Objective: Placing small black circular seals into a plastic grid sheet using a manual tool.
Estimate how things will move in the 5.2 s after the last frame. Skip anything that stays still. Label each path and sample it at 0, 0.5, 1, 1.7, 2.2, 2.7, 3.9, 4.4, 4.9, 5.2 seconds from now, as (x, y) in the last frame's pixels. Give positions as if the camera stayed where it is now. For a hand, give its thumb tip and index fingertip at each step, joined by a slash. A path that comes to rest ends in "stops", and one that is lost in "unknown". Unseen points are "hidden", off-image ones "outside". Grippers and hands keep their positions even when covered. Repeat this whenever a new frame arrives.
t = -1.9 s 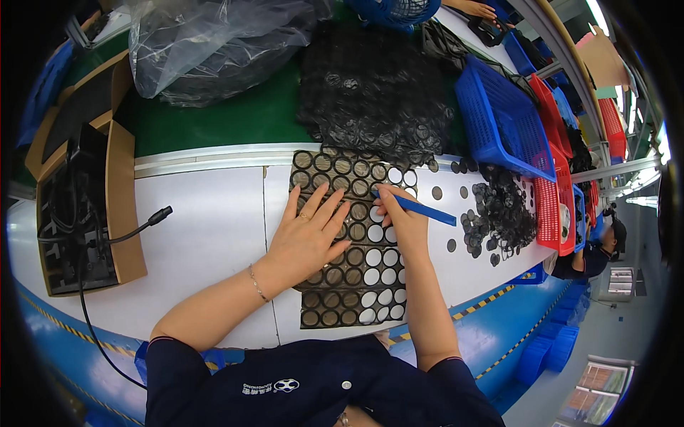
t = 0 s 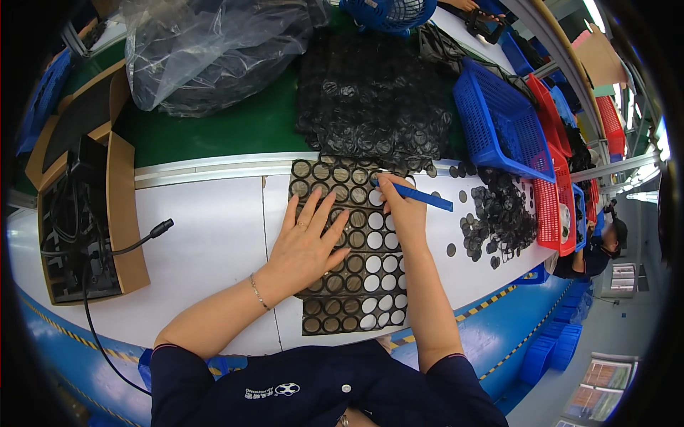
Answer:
blue tweezers: (414, 194) (445, 198) (399, 188) (447, 211) (398, 207) (451, 222) (444, 247) (397, 254) (466, 259) (396, 275)
right hand: (378, 181)/(378, 178) (417, 178)/(414, 172) (363, 177)/(360, 173) (418, 187)/(417, 181) (362, 194)/(358, 191) (417, 197)/(414, 193) (416, 219)/(412, 212) (360, 242)/(355, 233) (441, 230)/(440, 223) (358, 263)/(353, 255)

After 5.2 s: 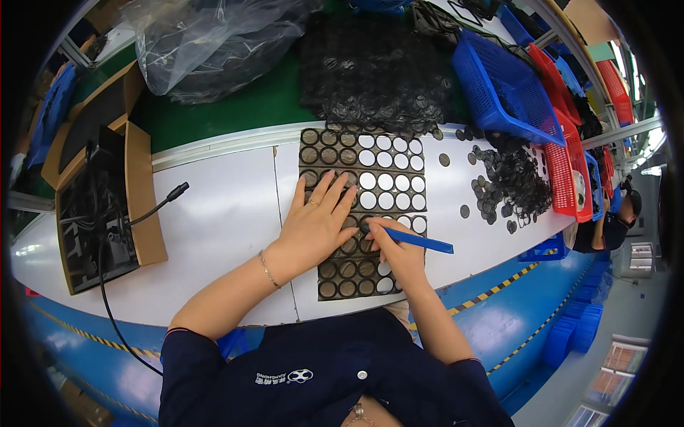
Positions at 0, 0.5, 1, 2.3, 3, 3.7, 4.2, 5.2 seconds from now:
blue tweezers: (410, 238) (409, 238) (459, 237) (406, 286) (464, 263) (401, 307) (446, 274) (369, 333)
left hand: (351, 231)/(351, 189) (345, 249)/(346, 210) (351, 259)/(352, 217) (352, 285)/(366, 238) (353, 283)/(364, 236) (335, 314)/(354, 294) (329, 318)/(347, 296) (318, 314)/(335, 296)
right hand: (372, 227)/(367, 221) (371, 229)/(368, 221) (421, 220)/(419, 212) (372, 274)/(369, 264) (445, 234)/(444, 223) (368, 293)/(367, 285) (424, 250)/(418, 242) (353, 295)/(352, 285)

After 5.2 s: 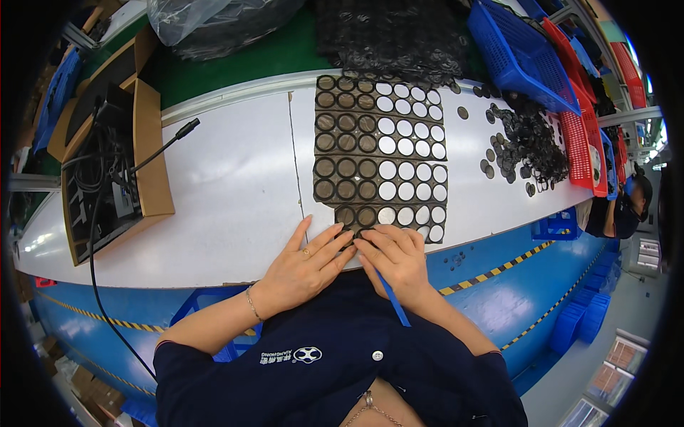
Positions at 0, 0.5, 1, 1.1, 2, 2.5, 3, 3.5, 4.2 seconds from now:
blue tweezers: (388, 290) (411, 243) (408, 242) (407, 242) (546, 148) (425, 207) (409, 208) (409, 210) (411, 191)
right hand: (371, 248)/(370, 237) (373, 228)/(373, 220) (371, 228)/(370, 220) (370, 230)/(369, 221) (530, 128)/(521, 127) (389, 191)/(387, 180) (368, 202)/(368, 192) (368, 203)/(367, 193) (372, 178)/(370, 169)

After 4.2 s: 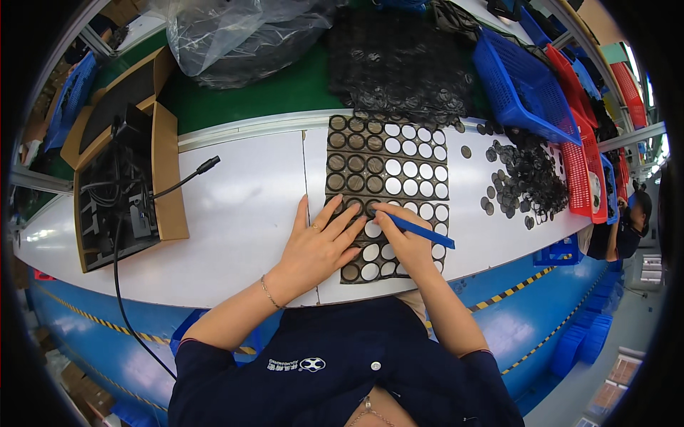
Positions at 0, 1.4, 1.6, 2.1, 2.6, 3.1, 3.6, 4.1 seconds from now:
blue tweezers: (414, 228) (415, 197) (409, 195) (411, 194) (473, 187) (410, 173) (485, 172) (410, 146)
left hand: (353, 252)/(362, 220) (354, 227)/(359, 193) (353, 228)/(357, 192) (354, 229)/(358, 192) (353, 211)/(358, 181) unknown
right hand: (378, 215)/(376, 206) (387, 185)/(382, 179) (375, 187)/(371, 181) (375, 187)/(371, 180) (441, 163)/(440, 156) (373, 165)/(371, 163) (456, 147)/(456, 141) (376, 141)/(372, 141)

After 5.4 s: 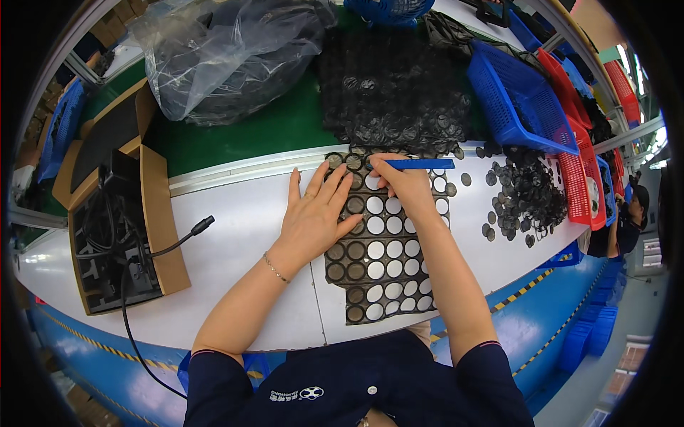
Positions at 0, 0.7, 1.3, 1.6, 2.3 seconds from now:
blue tweezers: (414, 164) (429, 169) (397, 160) (354, 195) (422, 171)
right hand: (374, 160)/(371, 159) (399, 159)/(393, 158) (355, 160)/(354, 159) (351, 172)/(351, 161) (382, 164)/(377, 161)

